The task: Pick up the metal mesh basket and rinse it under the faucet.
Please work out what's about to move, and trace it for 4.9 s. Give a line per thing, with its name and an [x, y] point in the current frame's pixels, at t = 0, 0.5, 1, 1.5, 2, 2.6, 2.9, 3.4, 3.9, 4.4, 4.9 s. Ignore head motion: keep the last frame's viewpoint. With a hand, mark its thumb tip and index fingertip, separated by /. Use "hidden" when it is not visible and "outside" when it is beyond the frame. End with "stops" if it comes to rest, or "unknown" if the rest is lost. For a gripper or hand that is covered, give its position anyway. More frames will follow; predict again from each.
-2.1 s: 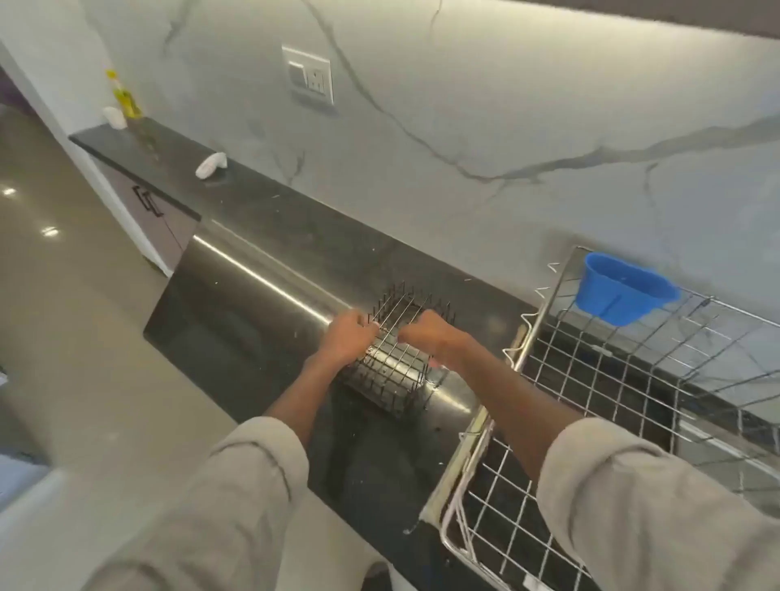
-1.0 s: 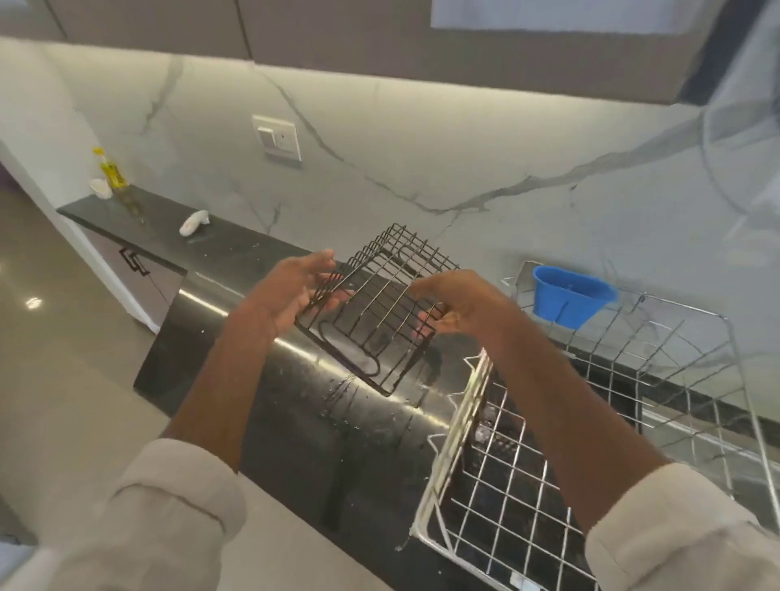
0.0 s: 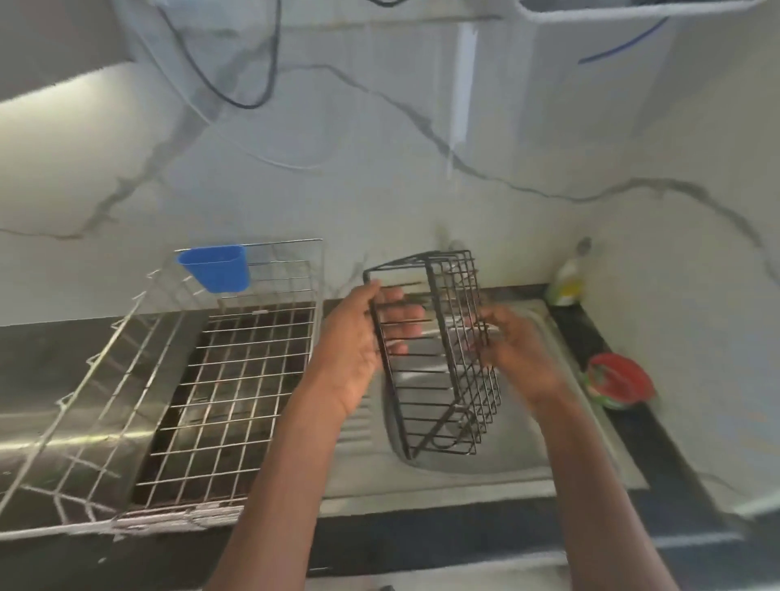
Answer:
black wire mesh basket: [434, 353] [469, 387] [497, 369] [488, 362] [482, 352] [469, 337] [481, 330] [507, 323] [486, 336] [492, 331] [489, 325]
left hand: [376, 287]/[407, 301] [429, 348]/[437, 358] [471, 343]/[481, 359] [448, 323]/[456, 335] [450, 299]/[445, 295] [432, 330]/[430, 334] [486, 357]/[461, 322] [490, 333]/[483, 312] [458, 338]/[457, 306] [447, 359]/[447, 363] [425, 354]/[429, 361]
right hand: [487, 369]/[466, 335] [510, 376]/[508, 363] [503, 339]/[508, 352] [496, 342]/[508, 348] [485, 336]/[499, 341] [474, 314]/[486, 331] [489, 310]/[497, 322] [527, 312]/[529, 322] [518, 284]/[506, 293] [506, 307]/[500, 312] [484, 298]/[483, 297]

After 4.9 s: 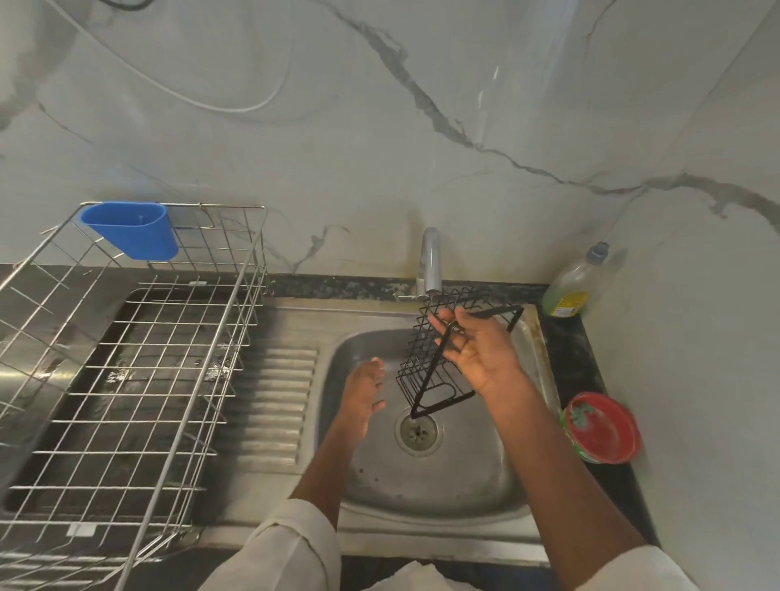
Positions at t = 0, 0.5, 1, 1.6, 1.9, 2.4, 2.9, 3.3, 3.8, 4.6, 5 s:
black wire mesh basket: [448, 351] [425, 344] [467, 348] [457, 351] [466, 365] [439, 361] [406, 363] [381, 359] [390, 349] [411, 357] [411, 380]
left hand: [377, 362]/[384, 367] [378, 365]/[382, 367] [423, 357]/[428, 333] [428, 345]/[435, 336] [438, 344]/[439, 331] [397, 366]/[412, 347] [356, 350]/[373, 358] [334, 333]/[355, 361] [368, 358]/[363, 369] [403, 372]/[406, 392] [365, 390]/[374, 410]
right hand: [449, 316]/[449, 313] [410, 328]/[415, 321] [448, 321]/[436, 323] [473, 349]/[506, 301] [476, 350]/[511, 315] [442, 377]/[480, 332] [433, 395]/[445, 329] [422, 353]/[417, 303] [426, 302]/[423, 293] [431, 326]/[425, 326] [432, 350]/[424, 346]

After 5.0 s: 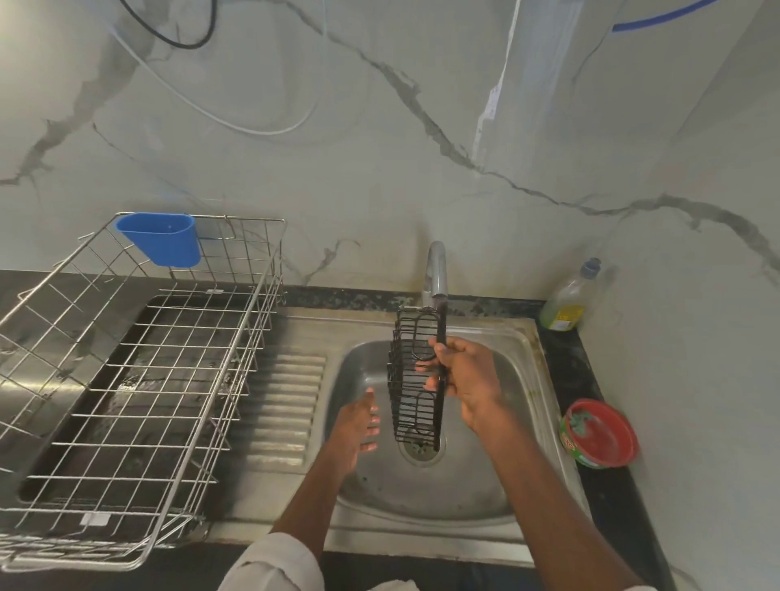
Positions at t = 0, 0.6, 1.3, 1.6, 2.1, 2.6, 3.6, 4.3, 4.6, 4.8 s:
black wire mesh basket: [418, 378] [455, 375] [456, 343] [464, 352] [478, 368] [416, 379] [413, 358] [446, 364] [409, 360] [433, 356]
left hand: [372, 393]/[380, 414] [386, 383]/[399, 404] [388, 364]/[404, 382] [402, 341]/[424, 366] [440, 342]/[437, 367] [354, 348]/[367, 367] [360, 394]/[380, 394] [412, 372]/[419, 384] [372, 366]/[394, 380] [374, 364]/[388, 382]
right hand: [438, 350]/[431, 346] [479, 337]/[471, 338] [471, 323]/[464, 318] [495, 332]/[487, 324] [539, 368]/[533, 365] [478, 354]/[465, 356] [429, 311]/[452, 300] [476, 324]/[475, 333] [438, 309]/[435, 310] [441, 299]/[440, 302]

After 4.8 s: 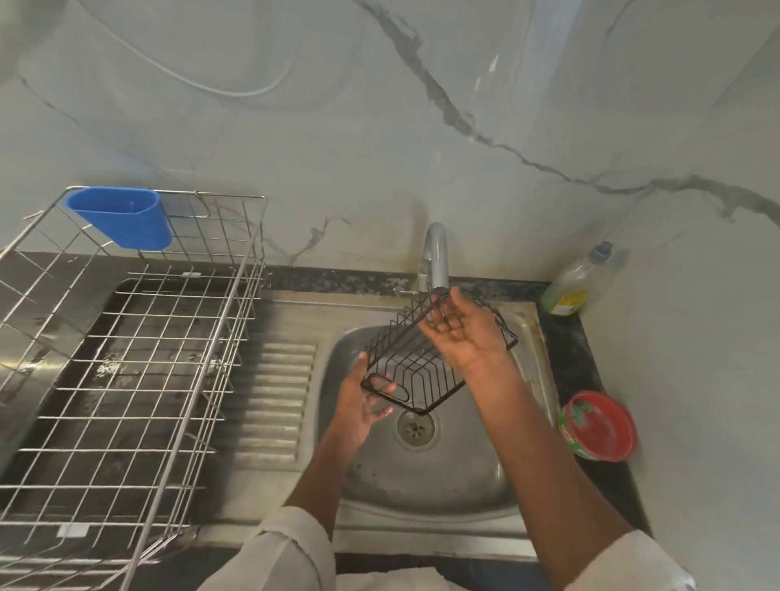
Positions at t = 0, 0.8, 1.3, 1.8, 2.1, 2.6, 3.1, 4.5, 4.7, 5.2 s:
black wire mesh basket: [431, 351] [487, 341] [456, 344] [381, 350] [413, 355] [487, 373] [471, 381] [455, 396] [461, 362] [451, 388]
chrome faucet handle: [409, 291] [409, 291] [409, 291] [409, 291] [409, 291] [409, 291] [418, 288] [428, 290] stops
left hand: [368, 355]/[382, 372] [422, 329]/[432, 326] [396, 334]/[399, 335] [354, 392]/[354, 389] [375, 390]/[378, 386] [366, 279]/[387, 296] [405, 275]/[418, 285] [397, 365]/[393, 367] [404, 374]/[395, 366] [414, 391]/[397, 378]
right hand: [442, 293]/[441, 297] [527, 324]/[557, 301] [517, 324]/[523, 295] [418, 333]/[392, 291] [456, 344]/[447, 292] [485, 365]/[508, 313] [486, 375]/[507, 325] [519, 400]/[530, 414] [525, 396]/[538, 374] [522, 411]/[523, 397]

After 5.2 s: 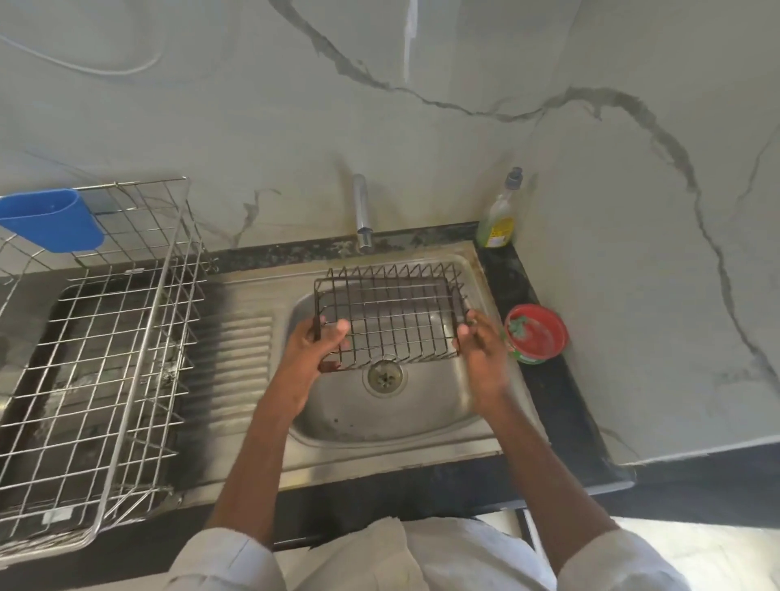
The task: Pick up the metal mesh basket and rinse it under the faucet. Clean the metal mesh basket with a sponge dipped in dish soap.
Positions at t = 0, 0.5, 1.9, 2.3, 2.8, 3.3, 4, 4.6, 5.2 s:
black wire mesh basket: [390, 317] [405, 314] [423, 332] [416, 348] [399, 340] [406, 342] [413, 337] [411, 340] [395, 339]
small green sponge: [518, 328] hidden [541, 307] [400, 293] [387, 299] [398, 296] [428, 282] [408, 285] [377, 304]
left hand: [347, 319]/[340, 319] [359, 276]/[379, 278] [375, 288]/[420, 299] [370, 285]/[422, 297] [351, 285]/[413, 290] [360, 286]/[418, 294] [356, 286]/[422, 298] [370, 288]/[427, 301] [358, 285]/[407, 293]
right hand: [457, 326]/[460, 316] [509, 323]/[499, 329] [533, 312]/[529, 303] [407, 301]/[393, 290] [399, 303]/[392, 306] [413, 290]/[399, 286] [436, 296]/[425, 277] [424, 292]/[409, 282] [391, 311]/[380, 303]

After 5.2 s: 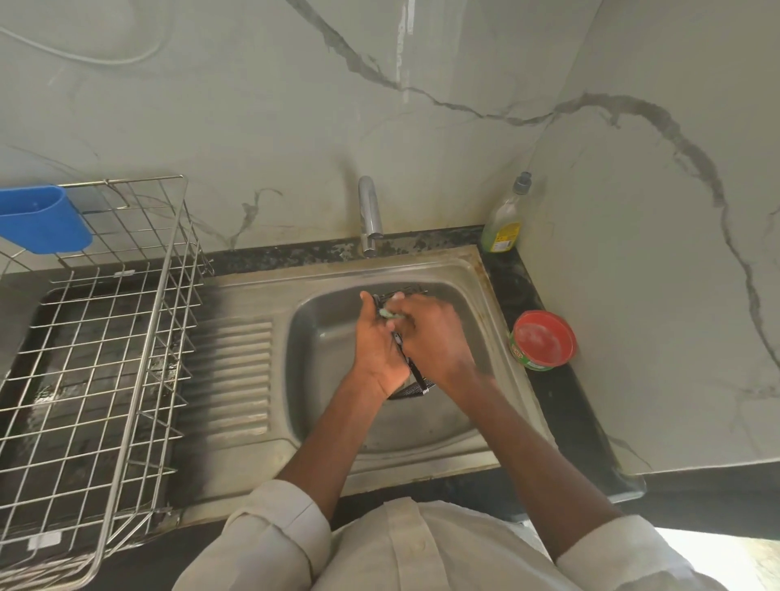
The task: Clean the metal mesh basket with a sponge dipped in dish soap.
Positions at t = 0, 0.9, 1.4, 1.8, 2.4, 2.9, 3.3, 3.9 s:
black wire mesh basket: [406, 349] [371, 343] [367, 354] [372, 358] [400, 340] [399, 349] [403, 346] [412, 345]
small green sponge: [389, 313] [416, 336] [376, 368] [385, 352] [401, 296] [391, 296] [388, 304] [399, 297]
left hand: [368, 292]/[418, 301] [318, 299]/[368, 300] [328, 304]/[374, 312] [321, 312]/[365, 314] [370, 300]/[405, 319] [378, 302]/[424, 315] [384, 302]/[422, 311] [393, 298]/[427, 317]
right hand: [404, 320]/[392, 312] [418, 340]/[408, 331] [385, 364]/[368, 356] [401, 353]/[388, 343] [409, 298]/[395, 285] [398, 300]/[385, 291] [397, 299]/[384, 287] [420, 297]/[407, 288]

